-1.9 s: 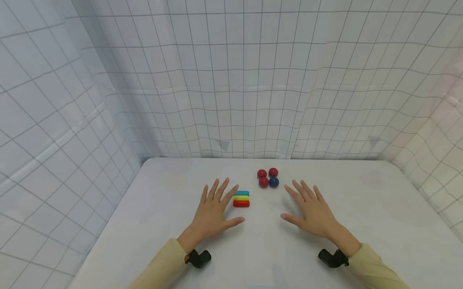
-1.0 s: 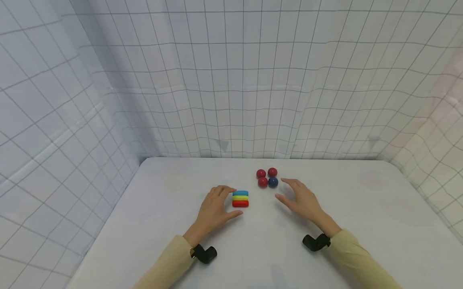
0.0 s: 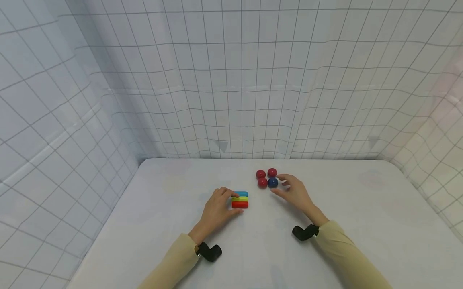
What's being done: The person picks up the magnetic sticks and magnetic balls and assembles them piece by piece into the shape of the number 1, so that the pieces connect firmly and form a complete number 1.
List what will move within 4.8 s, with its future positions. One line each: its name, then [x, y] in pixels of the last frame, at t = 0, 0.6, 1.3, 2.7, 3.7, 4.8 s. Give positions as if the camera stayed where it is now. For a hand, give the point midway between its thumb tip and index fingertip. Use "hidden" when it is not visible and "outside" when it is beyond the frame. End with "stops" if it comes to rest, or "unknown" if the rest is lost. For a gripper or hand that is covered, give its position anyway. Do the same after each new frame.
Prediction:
red magnetic stick: [240, 205] [240, 205] [240, 205] [241, 206] [243, 207] [249, 208]
left hand: [233, 204] [233, 204] [234, 205] [235, 207] [237, 209] [243, 210]

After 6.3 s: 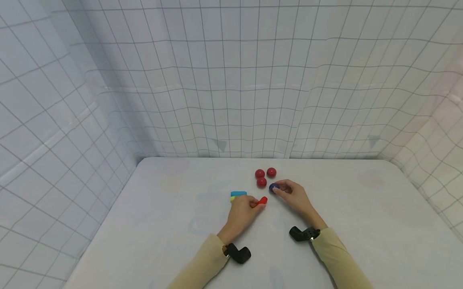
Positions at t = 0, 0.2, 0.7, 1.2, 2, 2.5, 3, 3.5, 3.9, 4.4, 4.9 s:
red magnetic stick: [261, 201] [262, 202] [263, 202] [264, 201] [267, 199] [268, 199] stops
left hand: [255, 204] [256, 204] [258, 204] [258, 203] [261, 201] stops

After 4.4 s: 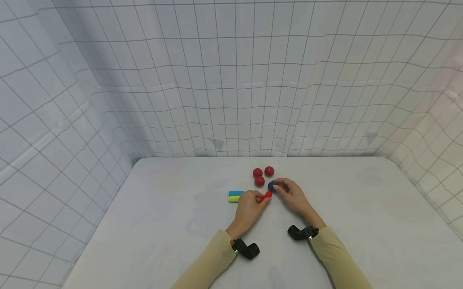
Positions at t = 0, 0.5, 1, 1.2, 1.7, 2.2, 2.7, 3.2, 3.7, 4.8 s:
left hand: [260, 199] [261, 197] [261, 198] [261, 198] [262, 198] [263, 197] [263, 197] [262, 194] [257, 187] [257, 180]

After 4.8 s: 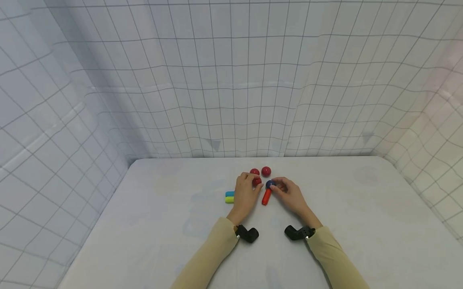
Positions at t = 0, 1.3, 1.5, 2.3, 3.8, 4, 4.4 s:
red magnetic ball: [257, 181] [258, 183] [259, 183] [259, 185] [258, 192] [258, 194] [258, 197]
left hand: [254, 181] [254, 182] [255, 182] [256, 183] [254, 191] [254, 193] [254, 196]

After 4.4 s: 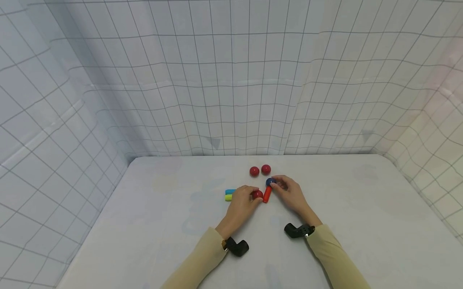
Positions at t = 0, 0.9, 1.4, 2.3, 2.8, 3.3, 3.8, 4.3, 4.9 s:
left hand: [253, 194] [252, 200] [253, 201] stops

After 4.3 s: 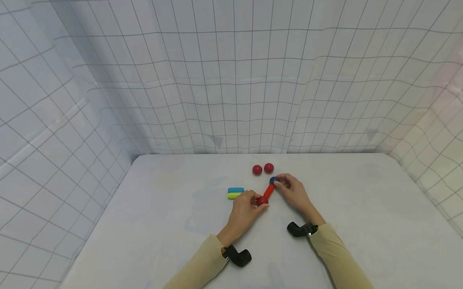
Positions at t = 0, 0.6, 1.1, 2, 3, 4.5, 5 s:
red magnetic ball: [263, 201] [263, 200] [265, 200] [270, 201] [270, 201] stops
right hand: [268, 180] [268, 180] [268, 179] [270, 178] [276, 182] [268, 202] [269, 200]

